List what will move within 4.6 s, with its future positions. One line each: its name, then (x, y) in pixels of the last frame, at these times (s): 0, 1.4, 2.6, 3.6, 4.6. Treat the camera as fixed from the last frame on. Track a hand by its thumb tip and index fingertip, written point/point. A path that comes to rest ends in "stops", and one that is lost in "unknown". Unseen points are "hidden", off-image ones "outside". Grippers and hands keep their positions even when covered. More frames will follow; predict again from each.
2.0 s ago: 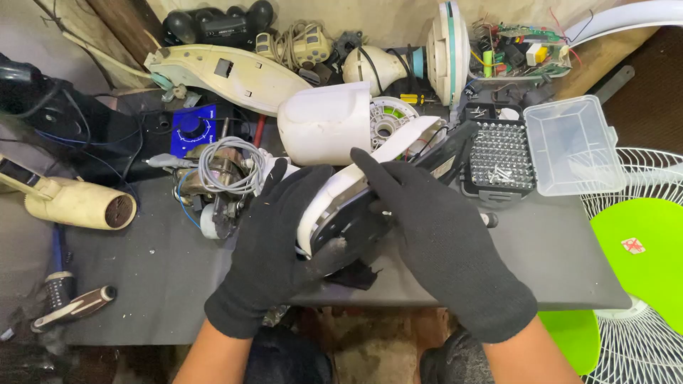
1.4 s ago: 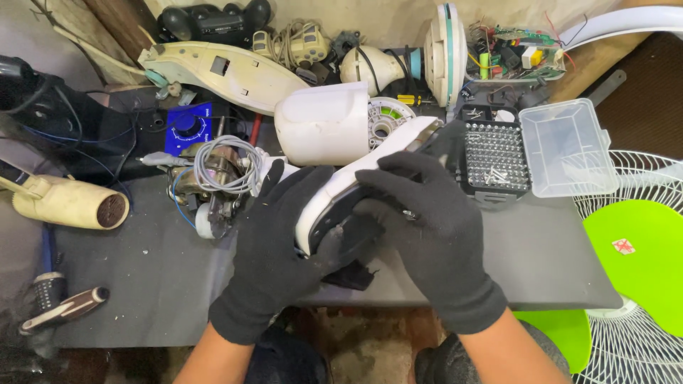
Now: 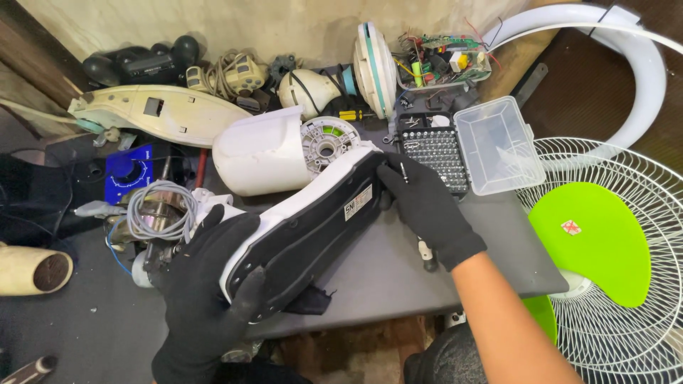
white fan base with black bottom plate: (306, 237) (306, 238) (287, 241) (240, 228) (259, 224)
precision screwdriver: (416, 213) (409, 177) (431, 223) (396, 238) (392, 237)
left hand: (257, 266)/(251, 222) (253, 275)/(246, 230) (217, 261)/(211, 212) (125, 242)/(124, 181) (161, 249)/(151, 194)
right hand: (381, 168)/(369, 170) (394, 163)/(380, 155) (381, 194)/(367, 156) (352, 228)/(357, 207) (364, 169)/(357, 197)

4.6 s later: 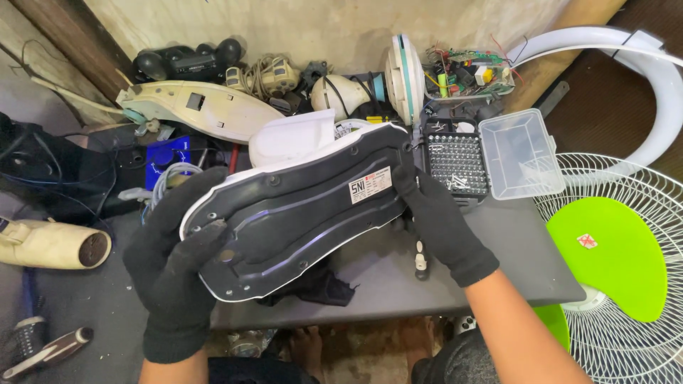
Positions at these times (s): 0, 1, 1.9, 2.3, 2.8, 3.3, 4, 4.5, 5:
white fan base with black bottom plate: (299, 213) (339, 222) (345, 228) (346, 227) (346, 227) (341, 220) (335, 212) stops
precision screwdriver: (418, 235) (462, 200) (494, 179) (482, 178) (487, 170) (403, 257) (367, 276) stops
small silver screw: hidden hidden hidden hidden hidden (356, 225) (327, 242) (323, 239) hidden
left hand: (218, 227)/(209, 178) (290, 242)/(286, 199) (303, 266)/(303, 214) (305, 263)/(305, 211) (304, 264)/(305, 214) (306, 251)/(302, 212) (321, 252)/(322, 227) (315, 246)/(318, 230) (315, 249)/(320, 225)
right hand: (396, 170)/(385, 197) (438, 191)/(431, 182) (470, 172)/(465, 160) (450, 173)/(453, 171) (466, 164)/(469, 164) (360, 211)/(355, 227) (329, 226)/(333, 256) (325, 241)/(313, 243) (325, 240)/(316, 247)

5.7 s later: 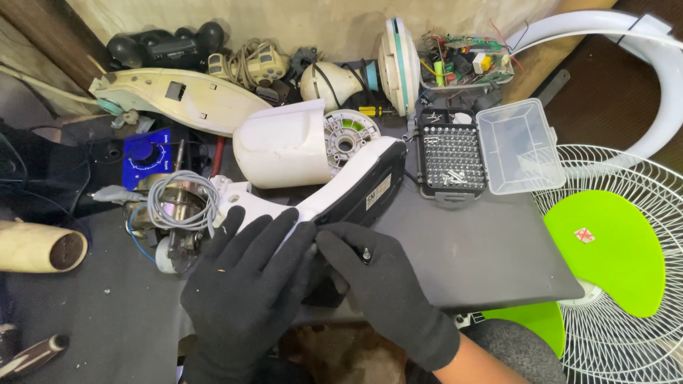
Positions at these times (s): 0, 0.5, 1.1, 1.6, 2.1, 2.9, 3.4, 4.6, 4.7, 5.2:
precision screwdriver: (367, 259) (385, 243) (353, 246) (343, 250) (339, 251) (339, 254) (341, 256) (355, 235) (361, 235) (391, 217)
small silver screw: hidden hidden hidden (305, 238) (295, 236) (296, 238) (299, 239) (339, 202) (333, 206) (346, 195)
left hand: (309, 249)/(313, 223) (306, 250)/(310, 223) (300, 248)/(308, 217) (297, 239)/(309, 231) (293, 239)/(306, 234) (297, 242)/(306, 232) (301, 246)/(304, 219) (316, 249)/(298, 196) (315, 249)/(298, 194) (311, 235)/(294, 192)
right hand: (322, 236)/(312, 255) (344, 216)/(333, 240) (346, 244)/(335, 237) (330, 254)/(323, 239) (327, 254)/(319, 243) (327, 257)/(323, 241) (328, 258)/(326, 243) (355, 237)/(347, 225) (361, 234)/(350, 233) (398, 233)/(378, 199)

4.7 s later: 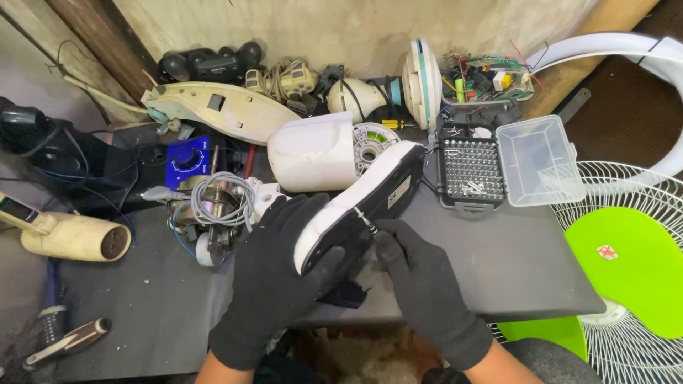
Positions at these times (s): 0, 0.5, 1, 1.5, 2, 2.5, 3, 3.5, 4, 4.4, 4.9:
precision screwdriver: (382, 239) (411, 222) (409, 227) (404, 225) (401, 233) (400, 232) (398, 234) (401, 241) (404, 244) stops
small silver screw: (356, 210) (369, 200) (360, 210) stops
left hand: (340, 248)/(326, 197) (338, 234)/(323, 195) (338, 228)/(320, 194) (341, 236)/(322, 198) stops
right hand: (383, 237)/(371, 237) (418, 237)/(399, 205) (415, 243)/(405, 212) (410, 239)/(399, 209) (407, 249)/(395, 217) (405, 248)/(396, 220) (403, 252)/(394, 219) (398, 252)/(394, 223) (397, 263)/(412, 234) (401, 256)/(402, 236) (393, 260)/(407, 238)

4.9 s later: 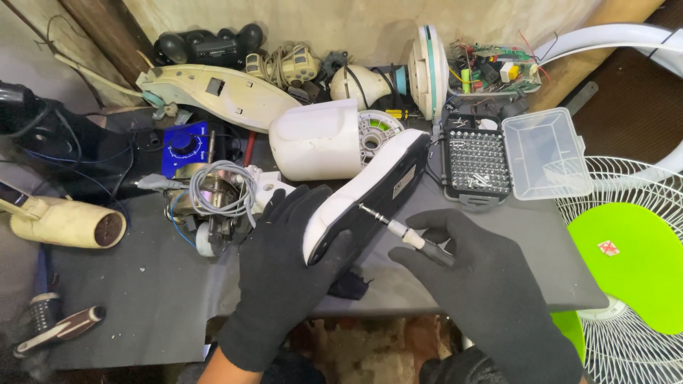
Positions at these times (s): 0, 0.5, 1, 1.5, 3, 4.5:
right hand: (397, 253)/(410, 230) (404, 252)/(410, 237) (411, 239)/(404, 248) (392, 253)/(416, 228) (410, 243)/(415, 225) (411, 238)/(406, 231)

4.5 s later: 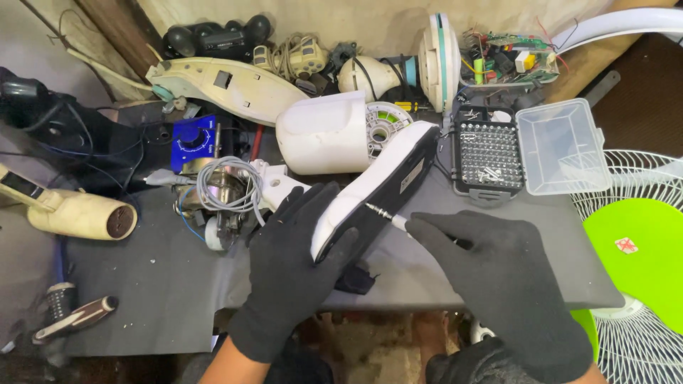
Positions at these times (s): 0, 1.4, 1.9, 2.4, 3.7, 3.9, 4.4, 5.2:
precision screwdriver: (411, 227) (420, 228) (418, 230) (413, 235) (516, 171) (500, 167) (503, 164) (489, 172)
right hand: (417, 233)/(413, 225) (403, 248)/(425, 197) (403, 252)/(422, 196) (397, 254)/(403, 220) (503, 174)/(504, 180) (484, 168)/(485, 173) (485, 169)/(497, 188) (467, 176)/(472, 198)

